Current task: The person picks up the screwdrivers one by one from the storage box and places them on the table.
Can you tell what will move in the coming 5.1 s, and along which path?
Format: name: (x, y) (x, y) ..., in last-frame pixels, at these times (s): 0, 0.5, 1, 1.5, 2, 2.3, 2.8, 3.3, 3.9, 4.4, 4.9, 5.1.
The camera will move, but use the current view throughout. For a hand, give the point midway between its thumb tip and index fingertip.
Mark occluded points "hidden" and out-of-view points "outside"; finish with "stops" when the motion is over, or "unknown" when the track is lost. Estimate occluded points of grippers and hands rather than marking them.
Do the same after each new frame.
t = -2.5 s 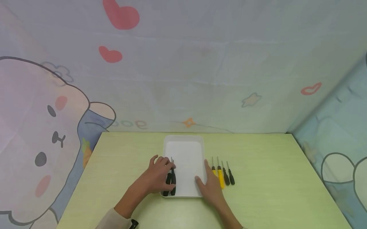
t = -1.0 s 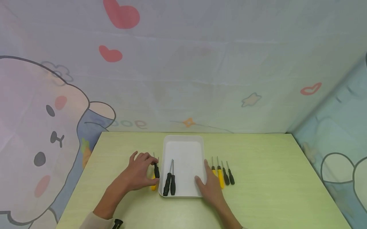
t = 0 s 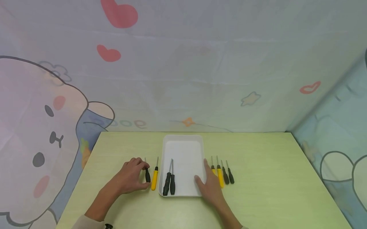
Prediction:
left hand: (150, 172) (149, 175) (149, 176) (150, 176) (151, 172) (153, 167) (159, 166) (168, 170) (173, 173) (174, 175) stops

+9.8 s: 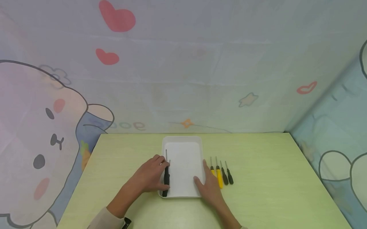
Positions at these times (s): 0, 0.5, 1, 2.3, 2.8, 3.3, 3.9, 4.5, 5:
long black screwdriver: (167, 173) (164, 173) (161, 172) (149, 170) (144, 169) (142, 171) (140, 173) stops
left hand: (169, 172) (167, 172) (164, 171) (152, 169) (147, 168) (146, 170) (144, 172) (144, 174) (144, 175)

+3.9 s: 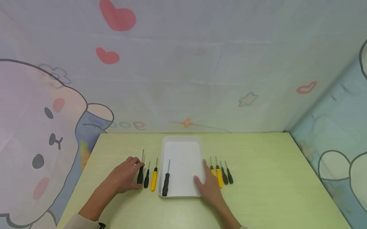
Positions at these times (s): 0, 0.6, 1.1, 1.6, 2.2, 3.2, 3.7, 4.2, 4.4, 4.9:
left hand: (144, 172) (144, 174) (144, 175) (145, 175) (145, 175) (146, 169) (159, 170) (164, 171) (165, 171) (167, 174)

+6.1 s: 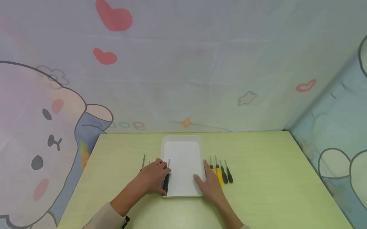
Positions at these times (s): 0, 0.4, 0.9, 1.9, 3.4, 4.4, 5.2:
black screwdriver with ridged handle: (166, 181) (167, 181) (167, 180) (169, 179) (169, 178) (164, 170) (157, 168)
left hand: (168, 179) (168, 179) (168, 180) (170, 180) (170, 178) (166, 170) (159, 168)

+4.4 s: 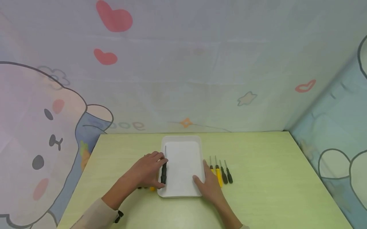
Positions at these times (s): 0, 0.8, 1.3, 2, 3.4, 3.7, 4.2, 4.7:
black screwdriver with ridged handle: (164, 170) (157, 168) (153, 168) (147, 167) (135, 170) (134, 172) stops
left hand: (166, 170) (159, 168) (157, 167) (151, 166) (139, 170) (137, 172) stops

